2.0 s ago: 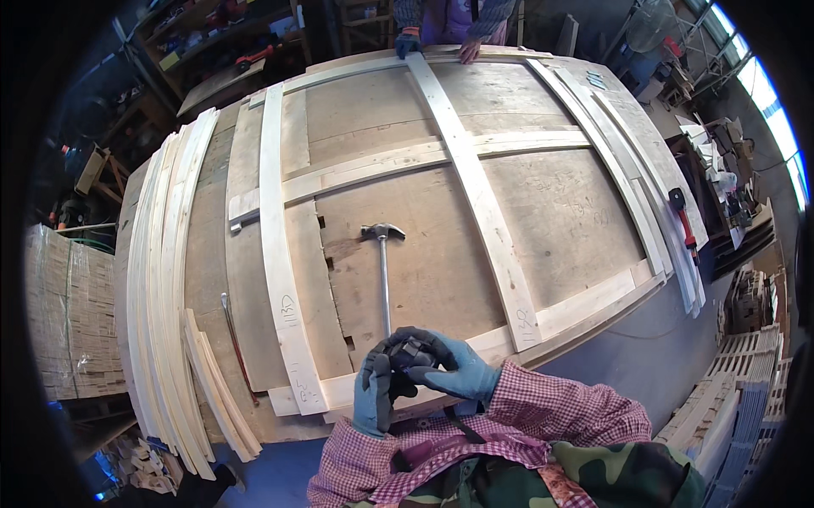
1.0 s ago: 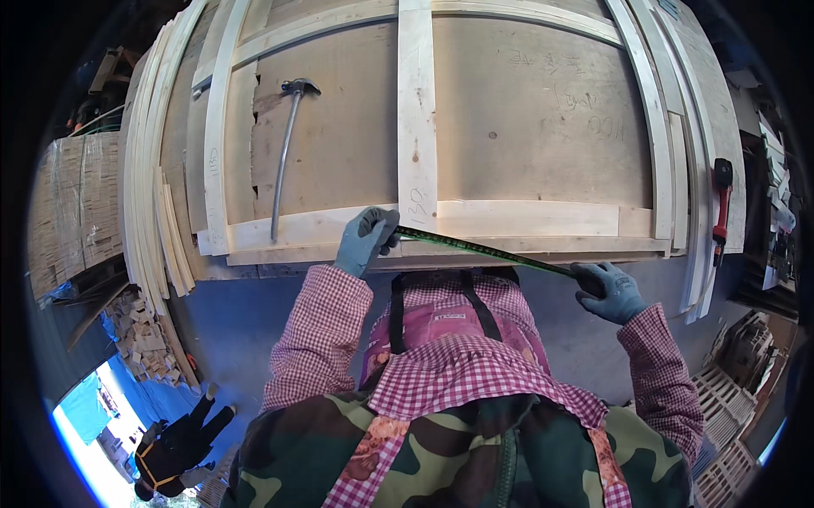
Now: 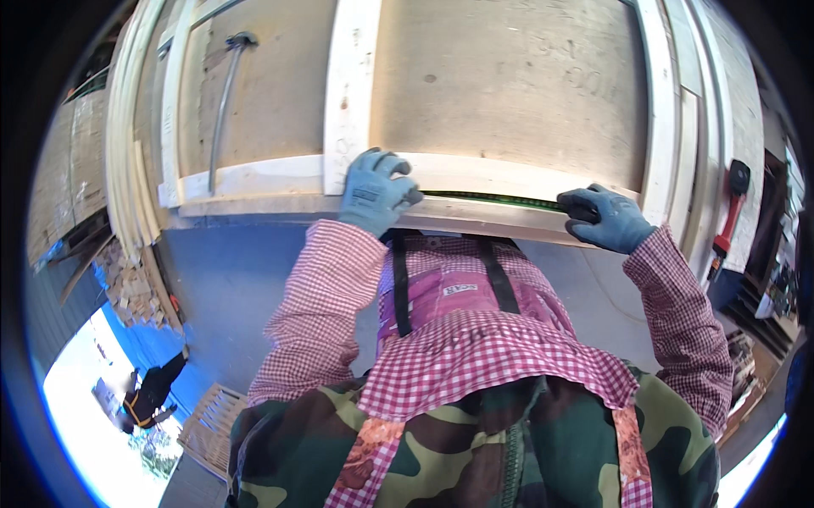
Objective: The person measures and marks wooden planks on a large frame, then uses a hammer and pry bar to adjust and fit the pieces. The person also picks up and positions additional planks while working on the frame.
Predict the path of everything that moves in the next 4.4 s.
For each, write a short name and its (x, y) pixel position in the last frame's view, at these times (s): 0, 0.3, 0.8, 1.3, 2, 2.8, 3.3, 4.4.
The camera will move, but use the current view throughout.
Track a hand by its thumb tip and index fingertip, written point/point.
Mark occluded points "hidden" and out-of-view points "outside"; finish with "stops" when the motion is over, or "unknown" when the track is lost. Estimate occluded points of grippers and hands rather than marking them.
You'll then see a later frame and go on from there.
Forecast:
tape measure with black case and green blade: (577, 206) (680, 238) (669, 225) (665, 227) stops
wide pale wooden plank with pencilled number: (352, 57) (352, 57) (352, 57) (334, 60) (340, 47) outside outside outside
left hand: (413, 199)/(412, 182) (380, 179)/(388, 170) (353, 179)/(364, 167) (298, 182)/(290, 164) (316, 189)/(301, 166) (320, 178)/(297, 153) (345, 174)/(347, 151) (350, 178)/(327, 142)
right hand: (574, 227)/(570, 200) (664, 248)/(663, 220) (657, 230)/(656, 214) (660, 232)/(658, 215) (657, 231)/(655, 215) (652, 227)/(652, 208) stops

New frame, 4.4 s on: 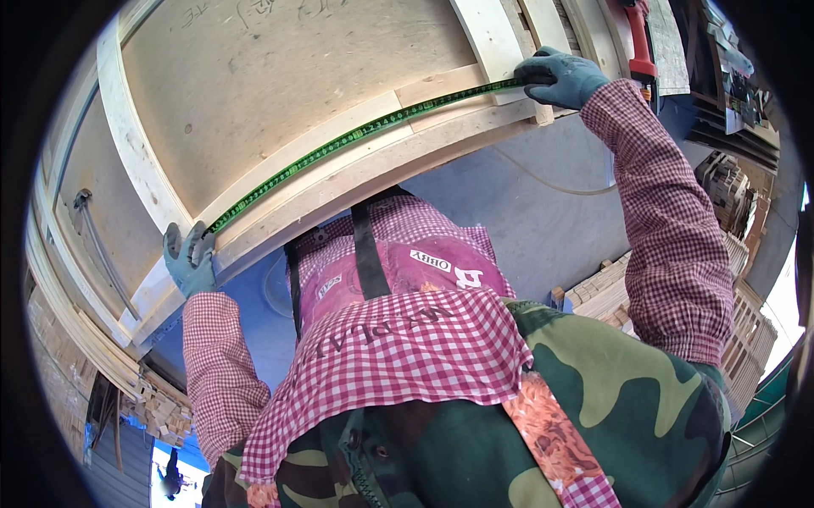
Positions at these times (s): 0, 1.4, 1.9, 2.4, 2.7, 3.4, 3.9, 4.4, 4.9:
tape measure with black case and green blade: (535, 77) (529, 79) (540, 80) (532, 80) (529, 80) (534, 80) (615, 86) (275, 145) (217, 211)
wide pale wooden plank with pencilled number: (114, 91) (112, 89) (150, 156) (113, 81) (111, 77) (116, 83) (109, 82) stops
left hand: (209, 241)/(176, 227) (199, 239)/(165, 239) (205, 246)/(171, 234) (193, 253)/(166, 237) (191, 251)/(164, 237) (197, 253)/(180, 237) (226, 242)/(211, 228) (236, 229)/(218, 214) (247, 231)/(237, 210)
right hand: (529, 89)/(521, 69) (526, 91)/(519, 69) (540, 90)/(527, 71) (526, 96)/(519, 73) (524, 93)/(517, 72) (528, 92)/(522, 73) (604, 84)/(591, 78) (276, 157)/(278, 150) (215, 227)/(226, 212)

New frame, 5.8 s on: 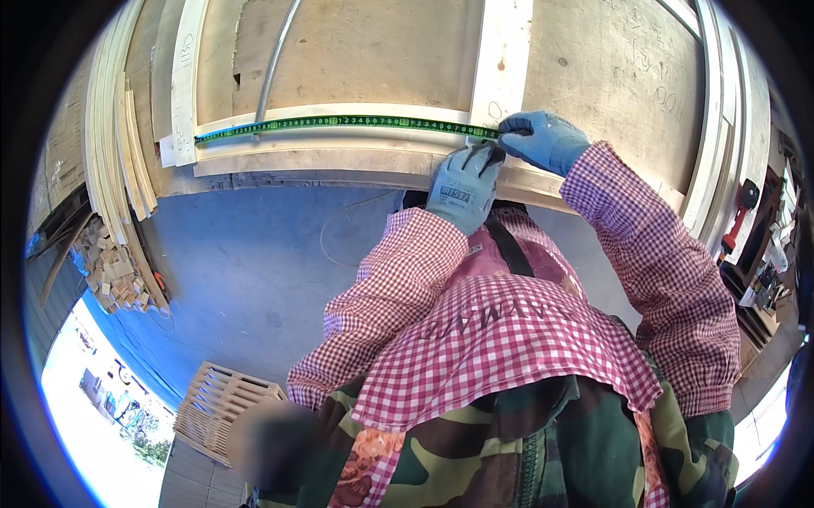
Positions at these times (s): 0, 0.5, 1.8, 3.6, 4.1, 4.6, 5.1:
tape measure with black case and green blade: (514, 133) (512, 134) (504, 133) (574, 154) stops
left hand: (492, 186)/(498, 157) (489, 187)/(498, 156) (436, 129)/(440, 116) (453, 179)/(452, 153) (453, 179)/(453, 152) (457, 178)/(453, 154) (457, 167)/(449, 152)
right hand: (504, 142)/(506, 134) (502, 143)/(506, 130) (495, 143)/(500, 132) (567, 161)/(567, 148) unknown

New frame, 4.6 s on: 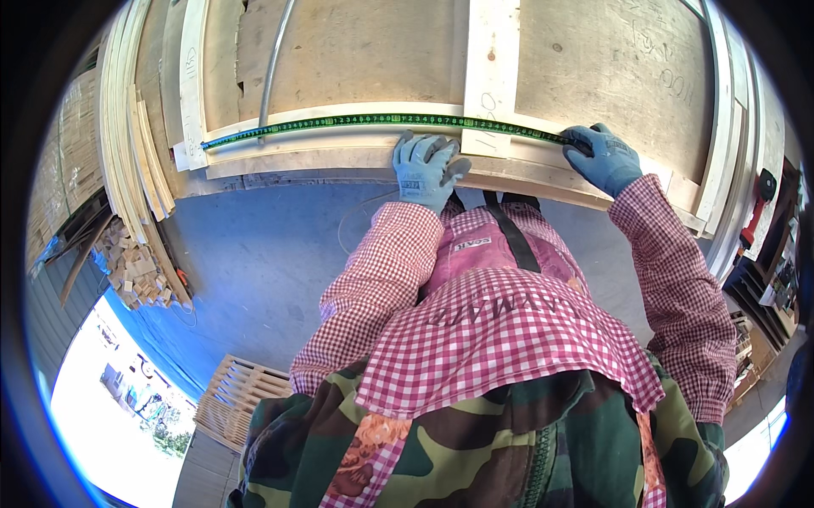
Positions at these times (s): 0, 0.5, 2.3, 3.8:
tape measure with black case and green blade: (576, 144) (575, 143) (613, 168) (331, 125)
left hand: (458, 172)/(452, 148) (457, 161)/(448, 146) (444, 177)/(433, 154) (354, 124)/(349, 137)
right hand: (568, 150)/(569, 136) (567, 150)/(569, 137) (608, 160)/(594, 150) (623, 166)/(609, 153)

